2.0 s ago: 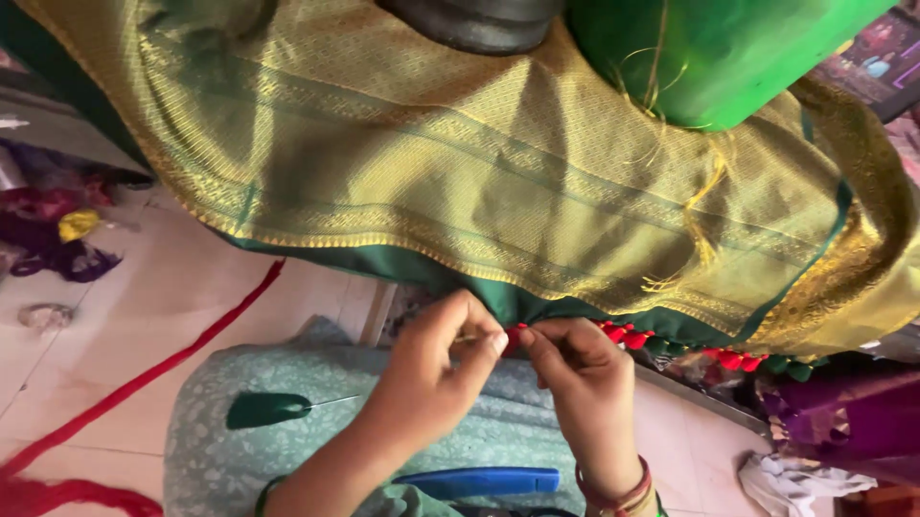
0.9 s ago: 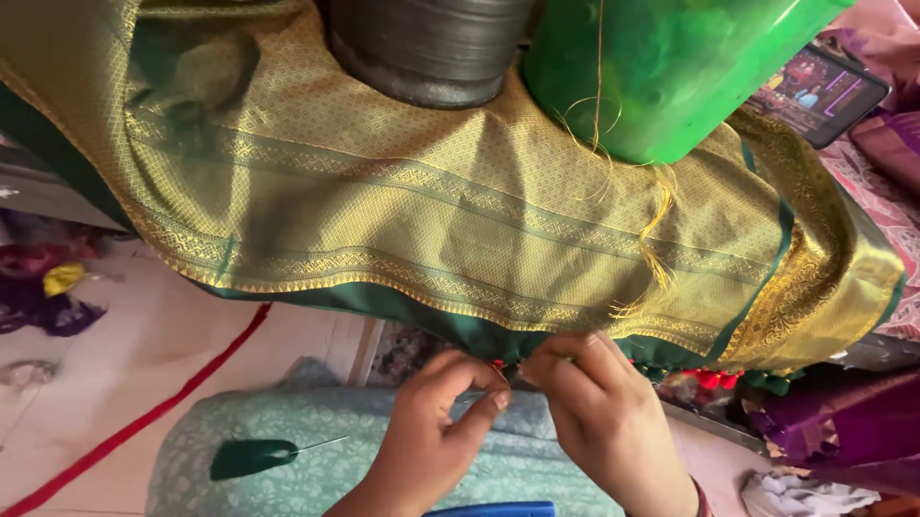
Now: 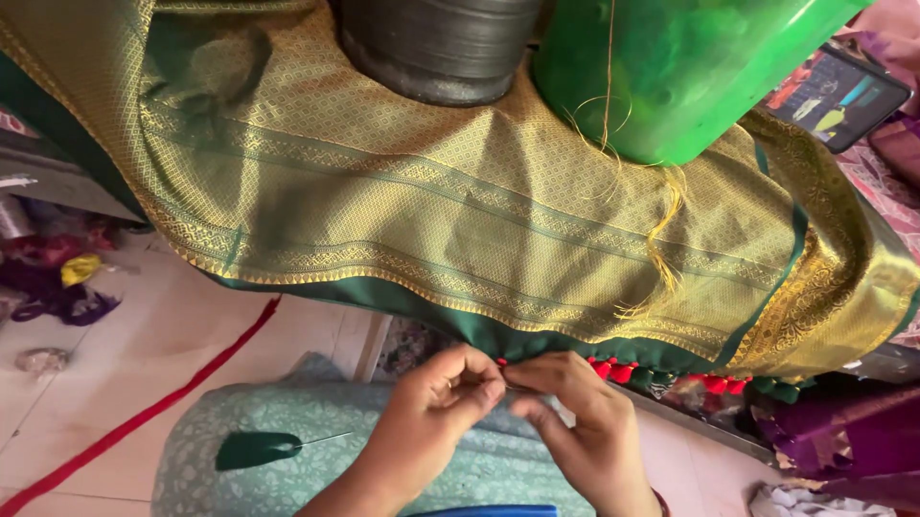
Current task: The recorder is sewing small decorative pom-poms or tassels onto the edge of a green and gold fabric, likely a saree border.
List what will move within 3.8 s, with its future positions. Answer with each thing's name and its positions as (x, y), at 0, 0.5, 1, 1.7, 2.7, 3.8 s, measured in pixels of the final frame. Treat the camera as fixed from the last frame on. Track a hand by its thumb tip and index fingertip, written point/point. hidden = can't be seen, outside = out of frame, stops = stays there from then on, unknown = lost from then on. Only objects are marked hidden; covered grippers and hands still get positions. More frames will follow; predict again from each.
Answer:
green and gold saree: (469, 227) (481, 229) (490, 228) (475, 231) (467, 226) (479, 229)
red tassel: (500, 363) (515, 363) (510, 355) (503, 369) (504, 344) (481, 373)
left hand: (499, 391)/(498, 390) (515, 403)/(512, 393) (511, 383)/(506, 364) (486, 373)/(479, 367) (505, 368)/(507, 358) (505, 372)/(497, 368)
right hand: (513, 398)/(518, 373) (548, 347)/(555, 337) (536, 375)/(536, 366) (528, 382)/(527, 374) (532, 385)/(530, 373) (527, 369)/(527, 356)

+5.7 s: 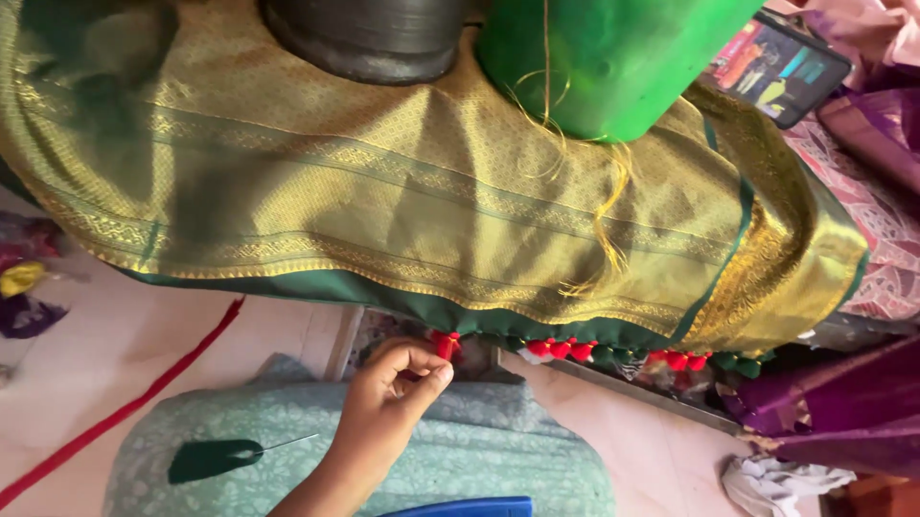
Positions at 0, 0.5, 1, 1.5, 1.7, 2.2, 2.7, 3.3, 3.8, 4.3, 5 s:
short red thread bundle: hidden hidden hidden hidden hidden hidden hidden (455, 383) (426, 390) (444, 408) (436, 363)
black-handled scissors: hidden hidden (538, 443) (544, 441) (571, 430) (578, 403) (538, 360) (538, 395) (511, 482) stops
sewing needle: hidden hidden hidden hidden hidden hidden hidden hidden hidden (439, 433) (473, 357)
left hand: (448, 376)/(442, 375) (442, 351)/(436, 346) (426, 353)/(419, 358) (425, 326)/(419, 324) (459, 328)/(455, 321) (448, 344)/(458, 341) (445, 347)/(454, 344) (439, 375)/(446, 379) (420, 377)/(429, 378) (439, 375)/(453, 384) (403, 365)/(405, 357)

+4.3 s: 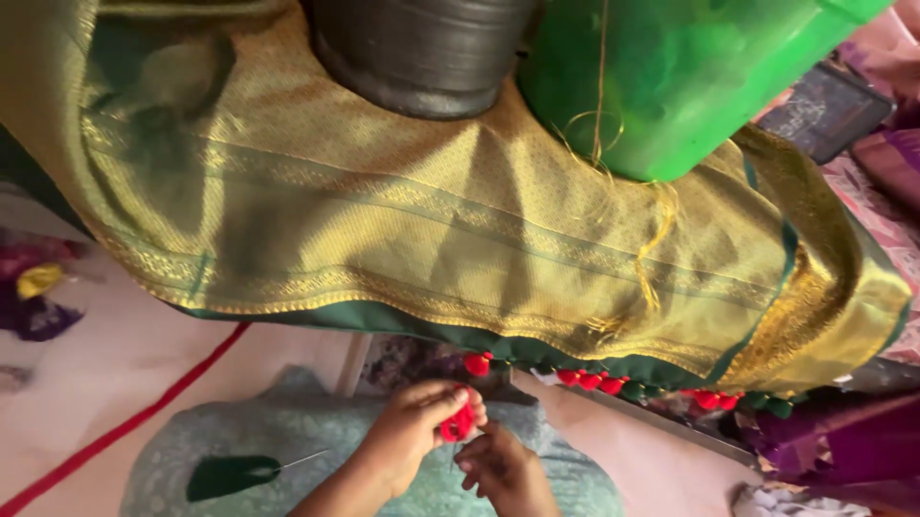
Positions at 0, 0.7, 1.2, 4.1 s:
green and gold saree: (448, 241) (448, 241) (448, 241) (469, 206)
short red thread bundle: (457, 422) (448, 373) (464, 423) outside
black-handled scissors: (521, 498) (521, 498) (521, 498) (578, 462)
sewing needle: (457, 454) (496, 377) (513, 404) (563, 507)
left hand: (460, 395)/(475, 404) (420, 381)/(421, 370) (461, 435)/(458, 432) (502, 329)/(485, 322)
right hand: (466, 467)/(469, 425) (505, 395)/(500, 389) (526, 414)/(531, 407) outside/(626, 516)

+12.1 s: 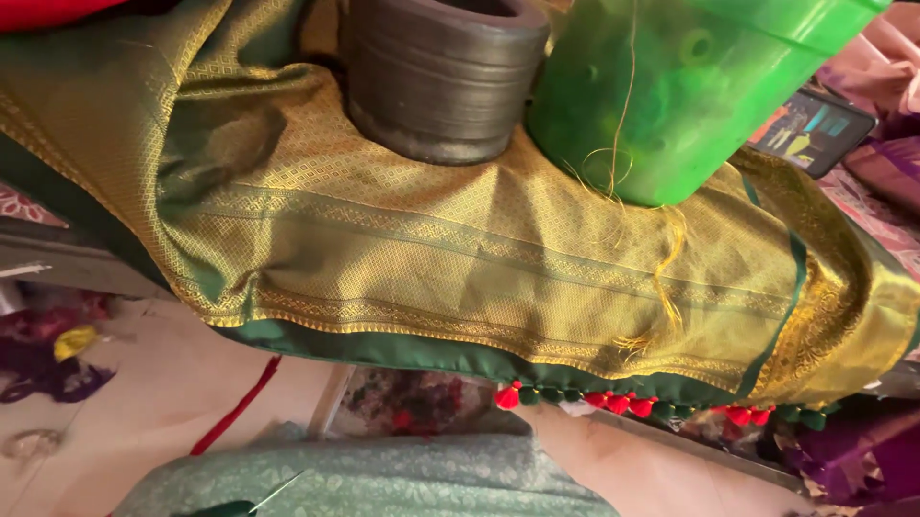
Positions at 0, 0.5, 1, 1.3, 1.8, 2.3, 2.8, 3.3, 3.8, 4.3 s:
green and gold saree: (463, 270) (463, 270) (463, 270) (470, 271) (474, 276) (475, 272) (487, 275) (479, 268) (480, 266) (472, 273)
short red thread bundle: hidden hidden outside (487, 509) (512, 452) (494, 434) (477, 440) (474, 449) (508, 417) (502, 416)
sewing needle: hidden hidden hidden hidden hidden hidden (512, 389) (523, 386) (535, 382) (547, 378)

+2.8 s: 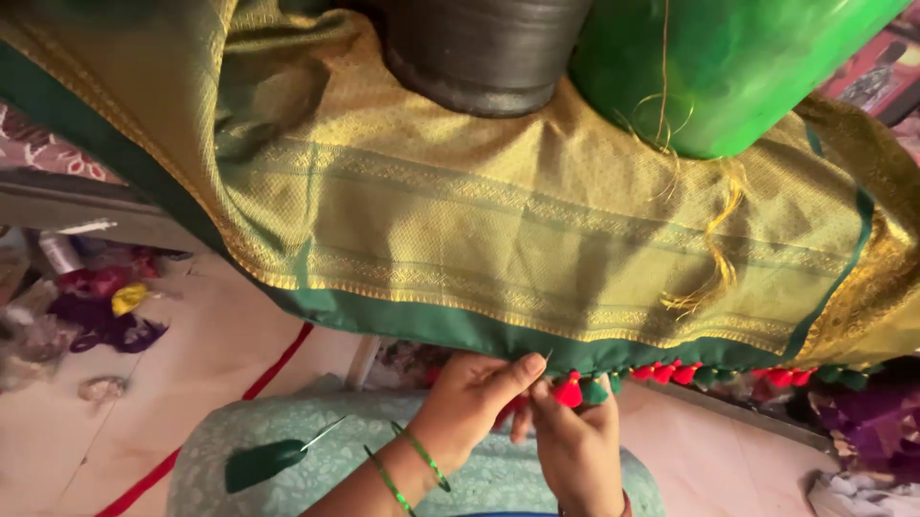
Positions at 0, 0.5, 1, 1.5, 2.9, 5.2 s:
green and gold saree: (520, 241) (513, 234) (513, 232) (505, 239) (507, 235) (501, 230)
short red thread bundle: (512, 409) (514, 420) (547, 388) (538, 386) (526, 371) (514, 366)
blue plastic comb: (510, 514) (510, 514) (510, 514) (510, 514) (510, 514) (481, 516)
sewing needle: (548, 359) (560, 356) (573, 352) (586, 349) hidden hidden
left hand: (534, 364)/(540, 403) (545, 370)/(544, 400) (540, 357)/(558, 388) (538, 354)/(556, 380) (522, 366)/(527, 371) (523, 343)/(528, 344)
right hand: (537, 386)/(535, 377) (573, 369)/(584, 361) (591, 370)/(604, 372) (618, 337)/(622, 341) (552, 349)/(529, 353) (566, 498)/(553, 489)

